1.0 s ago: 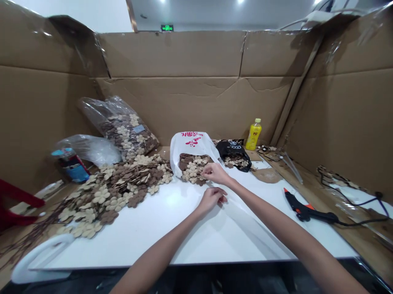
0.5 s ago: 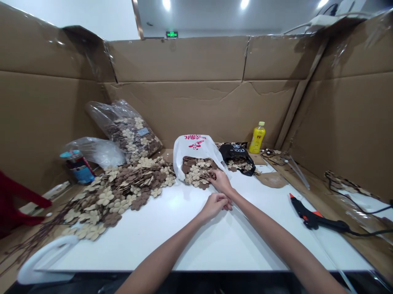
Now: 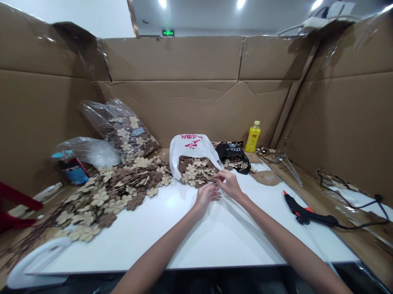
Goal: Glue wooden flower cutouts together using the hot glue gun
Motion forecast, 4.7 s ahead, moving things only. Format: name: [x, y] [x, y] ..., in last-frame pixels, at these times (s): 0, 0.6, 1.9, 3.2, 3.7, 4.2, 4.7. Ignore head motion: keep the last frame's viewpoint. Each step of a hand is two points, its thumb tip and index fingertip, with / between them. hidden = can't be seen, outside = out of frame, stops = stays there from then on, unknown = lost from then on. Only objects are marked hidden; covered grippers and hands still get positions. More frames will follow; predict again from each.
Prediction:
black and orange hot glue gun: [302, 213] [302, 213] [243, 196] [242, 196] [293, 201] [301, 205] [301, 205]
right hand: [217, 179]/[213, 180] [290, 207]/[285, 208] [242, 202]/[245, 204] [243, 203]/[242, 203] [304, 209]/[297, 198] [321, 209]/[303, 195] [228, 165]/[228, 164]

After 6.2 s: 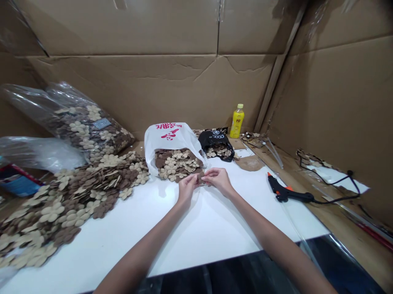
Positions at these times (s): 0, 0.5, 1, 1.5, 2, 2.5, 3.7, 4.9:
black and orange hot glue gun: [281, 191] [281, 191] [281, 191] [281, 191] [281, 191] [281, 191] [281, 191] [236, 183]
brown wooden flower cutout: [200, 177] [199, 178] [199, 180] [199, 180] [199, 178] [121, 159] hidden hidden
small wooden flower piece: [201, 176] [199, 176] [199, 178] [199, 178] [199, 176] [121, 158] hidden hidden
left hand: [199, 176]/[200, 175] [200, 177]/[198, 175] [199, 177]/[197, 175] [199, 177]/[197, 175] [199, 181]/[199, 180] [202, 187]/[203, 186] [204, 181]/[202, 179] [200, 179]/[197, 177]
right hand: [201, 178]/[206, 176] [201, 177]/[201, 175] [200, 180]/[200, 180] [200, 177]/[198, 178] [194, 172]/[197, 175] [129, 165]/[126, 160] [217, 177]/[213, 176] [235, 188]/[236, 187]

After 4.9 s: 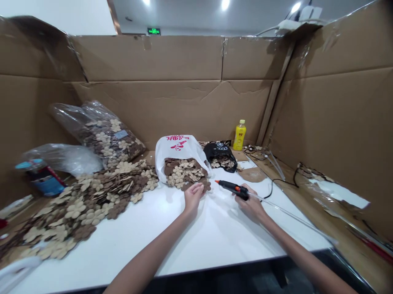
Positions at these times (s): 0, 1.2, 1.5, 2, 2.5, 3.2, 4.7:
black and orange hot glue gun: [238, 190] [229, 193] [233, 195] [282, 197] [279, 202] stops
small wooden flower piece: hidden hidden hidden hidden hidden [221, 166] [207, 186]
right hand: [238, 196]/[239, 195] [230, 199]/[234, 199] [235, 202]/[235, 200] [295, 206]/[287, 195] [264, 184]/[253, 178] [219, 168]/[217, 168] [207, 186]/[211, 186]

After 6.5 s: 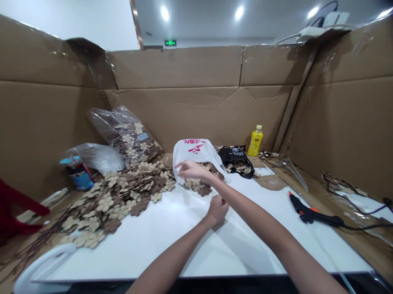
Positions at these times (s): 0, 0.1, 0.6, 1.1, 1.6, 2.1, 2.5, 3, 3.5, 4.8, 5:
black and orange hot glue gun: [306, 213] [306, 213] [306, 213] [306, 213] [307, 210] [288, 197] [249, 198] [250, 199] [249, 198] [304, 208] [304, 208]
brown wooden flower cutout: hidden hidden [208, 187] [231, 192] [229, 193] [227, 194] [223, 189] [222, 189] [222, 188] [224, 189] [225, 190]
right hand: [177, 176]/[174, 170] [194, 187]/[192, 186] [209, 193]/[210, 190] [234, 194]/[230, 190] [333, 223]/[316, 212] [287, 204]/[284, 197] [248, 204]/[250, 205] [249, 207]/[251, 207] [249, 206]/[249, 207] [264, 187]/[255, 182] [233, 175]/[229, 171]

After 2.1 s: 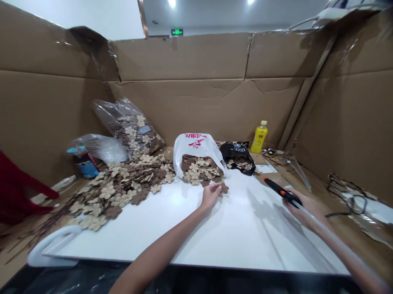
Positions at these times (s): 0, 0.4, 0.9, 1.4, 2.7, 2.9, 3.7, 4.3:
black and orange hot glue gun: [286, 195] [245, 193] [245, 195] [245, 194] [301, 207] stops
brown wooden flower cutout: [223, 189] [220, 184] [219, 184] [219, 182] [221, 183] [222, 185] [219, 179] [218, 181]
left hand: [223, 186]/[224, 184] [220, 183]/[221, 181] [221, 183]/[220, 180] [218, 182]/[220, 179] [220, 182]/[221, 180] [220, 183]/[221, 181] [215, 181]/[216, 179] [217, 181]/[217, 179]
right hand: [284, 201]/[282, 195] [244, 199]/[246, 201] [245, 202]/[247, 202] [245, 201]/[245, 202] [263, 183]/[253, 178] [232, 170]/[229, 166] [225, 178]/[224, 175] [220, 182]/[223, 181]

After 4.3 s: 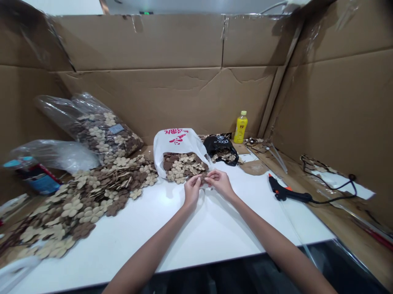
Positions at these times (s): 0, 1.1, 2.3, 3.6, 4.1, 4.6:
brown wooden flower cutout: [203, 178] [203, 180] [139, 156] hidden hidden hidden
small wooden flower piece: [205, 177] [204, 178] [139, 155] hidden hidden hidden
left hand: [201, 178]/[202, 176] [204, 178]/[203, 175] [210, 192]/[209, 185] [198, 175]/[203, 179] [210, 182]/[210, 179] [209, 182]/[207, 178]
right hand: [204, 178]/[208, 178] [204, 178]/[203, 179] [139, 162]/[140, 160] [211, 177]/[204, 179] [274, 190]/[261, 186] [284, 192]/[278, 181]

